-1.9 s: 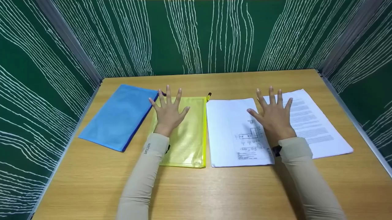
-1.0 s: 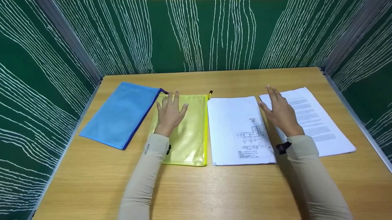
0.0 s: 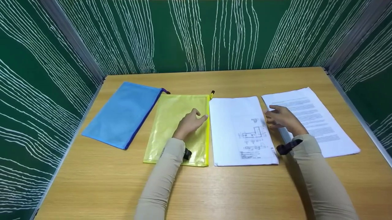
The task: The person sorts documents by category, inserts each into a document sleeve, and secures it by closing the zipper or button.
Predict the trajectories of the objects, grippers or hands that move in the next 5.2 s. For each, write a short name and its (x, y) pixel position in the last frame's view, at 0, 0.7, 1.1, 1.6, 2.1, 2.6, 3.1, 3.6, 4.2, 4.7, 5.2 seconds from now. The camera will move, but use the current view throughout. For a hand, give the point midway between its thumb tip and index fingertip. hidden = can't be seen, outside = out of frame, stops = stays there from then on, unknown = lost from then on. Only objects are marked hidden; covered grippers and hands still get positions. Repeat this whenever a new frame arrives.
paper stack with technical diagram: (240, 130) (239, 131) (239, 131) (240, 130) (240, 130) (240, 130) (240, 129) (242, 126) (242, 121) (240, 122) (237, 124)
right hand: (275, 107) (268, 118) (267, 121) (269, 121) (270, 121) (269, 121) (268, 118) (271, 118) (271, 116) (270, 117) (266, 119)

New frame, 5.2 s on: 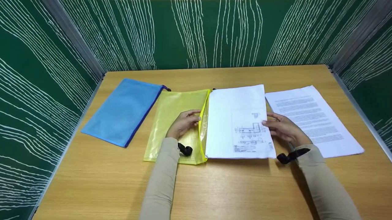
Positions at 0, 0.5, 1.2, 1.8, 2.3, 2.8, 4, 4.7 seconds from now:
paper stack with technical diagram: (239, 122) (236, 123) (234, 124) (232, 123) (229, 122) (225, 123) (218, 123) (214, 124)
right hand: (269, 117) (266, 119) (265, 117) (262, 116) (259, 115) (257, 116) (248, 118) (243, 120)

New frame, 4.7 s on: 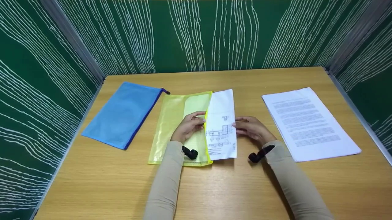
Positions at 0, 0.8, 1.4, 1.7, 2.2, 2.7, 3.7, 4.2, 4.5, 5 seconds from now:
paper stack with technical diagram: (212, 126) (206, 126) (202, 126) (200, 126) (198, 127) (195, 127) (190, 128) stops
right hand: (241, 122) (236, 123) (232, 121) (230, 122) (228, 121) (225, 121) (220, 122) stops

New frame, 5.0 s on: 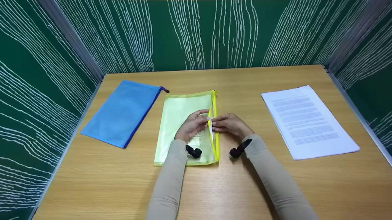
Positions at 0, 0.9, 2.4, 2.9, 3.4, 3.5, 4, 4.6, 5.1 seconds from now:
left hand: (217, 114) (220, 115) (218, 103) unknown
right hand: (221, 122) (230, 116) (236, 94) (231, 93) (223, 92) (222, 92) (225, 94) (234, 95) (233, 98)

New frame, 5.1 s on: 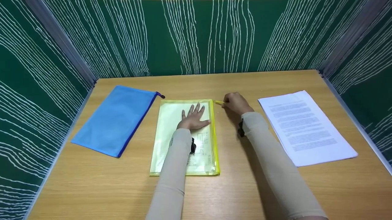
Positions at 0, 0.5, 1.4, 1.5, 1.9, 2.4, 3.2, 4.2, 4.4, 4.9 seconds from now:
right hand: (230, 103) (230, 104) (229, 107) (229, 108) (230, 110) (232, 111) (234, 114) (236, 119) (237, 120) (240, 123)

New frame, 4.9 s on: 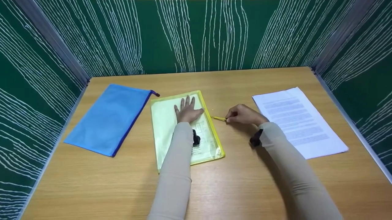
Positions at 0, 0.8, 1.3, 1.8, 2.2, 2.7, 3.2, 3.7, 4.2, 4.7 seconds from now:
right hand: (234, 119) (238, 127) (241, 132) (246, 138) (248, 141) (254, 146) (257, 150) (258, 153) (255, 153) (254, 152)

